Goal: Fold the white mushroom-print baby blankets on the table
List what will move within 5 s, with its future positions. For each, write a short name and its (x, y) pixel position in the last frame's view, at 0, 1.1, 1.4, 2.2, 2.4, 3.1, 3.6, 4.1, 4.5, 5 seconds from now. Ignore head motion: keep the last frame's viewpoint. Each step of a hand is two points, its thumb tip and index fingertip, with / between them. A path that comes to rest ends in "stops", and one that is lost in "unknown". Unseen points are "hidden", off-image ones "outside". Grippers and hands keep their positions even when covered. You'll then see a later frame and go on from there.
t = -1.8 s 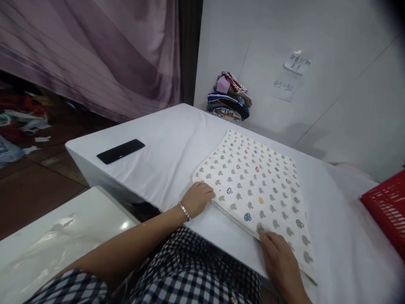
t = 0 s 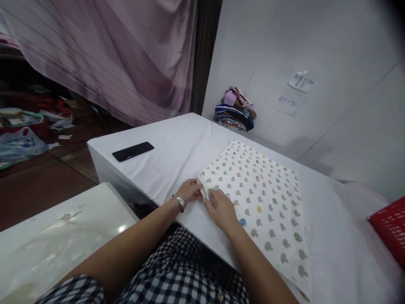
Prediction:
left hand: (203, 186)/(201, 182) (199, 185)/(196, 181) (199, 186)/(196, 181) (197, 184)/(197, 179) (197, 184)/(196, 179) (197, 183)/(195, 178) (195, 183)/(194, 178) (200, 183)/(195, 179) (196, 184)/(195, 180) (193, 187)/(192, 178)
right hand: (206, 200)/(208, 191) (205, 188)/(202, 180) (200, 190)/(198, 185) (201, 190)/(197, 185) (204, 187)/(198, 185) (199, 191)/(196, 184) (203, 189)/(198, 184) (200, 192)/(195, 190) (197, 195)/(194, 188) (197, 207)/(192, 204)

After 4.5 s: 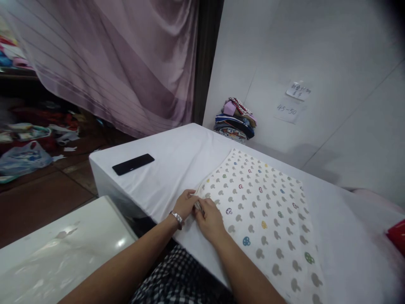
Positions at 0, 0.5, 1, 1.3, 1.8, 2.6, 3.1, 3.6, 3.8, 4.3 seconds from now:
white mushroom-print baby blanket: (262, 203) (262, 203) (261, 204) (260, 203) (260, 203) (258, 198) (252, 194) stops
left hand: (197, 197)/(195, 193) (193, 201)/(193, 191) (194, 201)/(193, 190) (191, 202)/(193, 188) (191, 201)/(193, 189) (189, 200)/(195, 191) (187, 202)/(196, 196) (186, 203)/(193, 199) (188, 201)/(194, 198) (193, 197)/(196, 195)
right hand: (198, 211)/(194, 203) (197, 224)/(192, 221) (204, 204)/(197, 197) (203, 203)/(197, 196) (201, 199)/(197, 195) (204, 189)/(202, 183) (216, 177)/(221, 171) (220, 174)/(225, 169) (225, 181)/(228, 175) (246, 226)/(247, 212)

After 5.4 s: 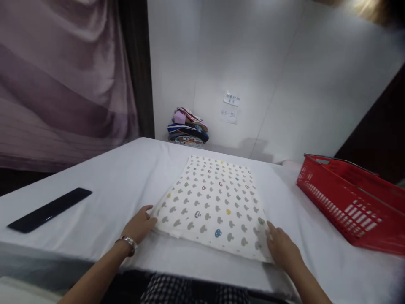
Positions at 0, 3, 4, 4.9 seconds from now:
white mushroom-print baby blanket: (216, 198) (207, 144) (205, 185) (209, 188)
left hand: (154, 218)/(153, 207) (169, 85)/(164, 75) unknown
right hand: (266, 234)/(265, 220) (274, 109)/(276, 106) (265, 219)/(262, 217) (264, 237)/(254, 224)

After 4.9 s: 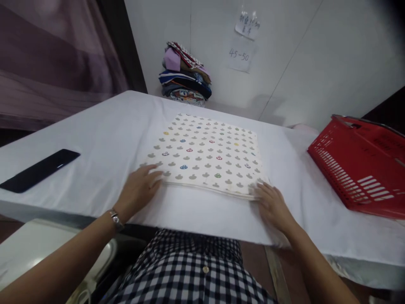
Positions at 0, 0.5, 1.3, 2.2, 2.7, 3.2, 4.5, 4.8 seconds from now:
left hand: (161, 180)/(163, 174) (198, 184)/(200, 184) (199, 186)/(201, 185) (199, 184)/(200, 185) (206, 186)/(205, 188) (204, 187)/(205, 191) (183, 189)/(188, 190) (183, 188)/(188, 190)
right hand: (262, 202)/(253, 190) (223, 192)/(221, 189) (225, 191)/(221, 189) (226, 191)/(221, 187) (224, 190)/(223, 190) (221, 195)/(220, 191) (226, 195)/(220, 190) (215, 191)/(210, 187)

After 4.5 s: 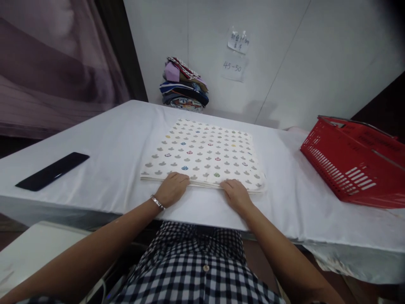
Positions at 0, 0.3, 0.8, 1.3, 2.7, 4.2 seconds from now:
left hand: (185, 185)/(190, 186) (185, 184)/(190, 186) (177, 183)/(182, 182) (164, 184)/(170, 184) (168, 184)/(172, 182) (168, 184)/(171, 183)
right hand: (226, 190)/(220, 186) (215, 187)/(211, 183) (204, 187)/(199, 184) (204, 187)/(199, 184) (183, 185)/(182, 182) (182, 186)/(180, 188)

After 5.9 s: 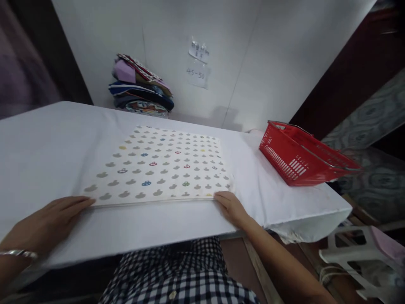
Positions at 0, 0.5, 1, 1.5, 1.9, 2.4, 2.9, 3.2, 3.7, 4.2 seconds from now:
right hand: (219, 203)/(212, 197) (239, 188)/(237, 189) (234, 186)/(232, 191) (233, 191)/(230, 191) (230, 185)/(230, 191) (234, 189)/(231, 192) (234, 190)/(232, 192) (234, 190)/(231, 191) (232, 191)/(232, 191) (234, 192)/(235, 191)

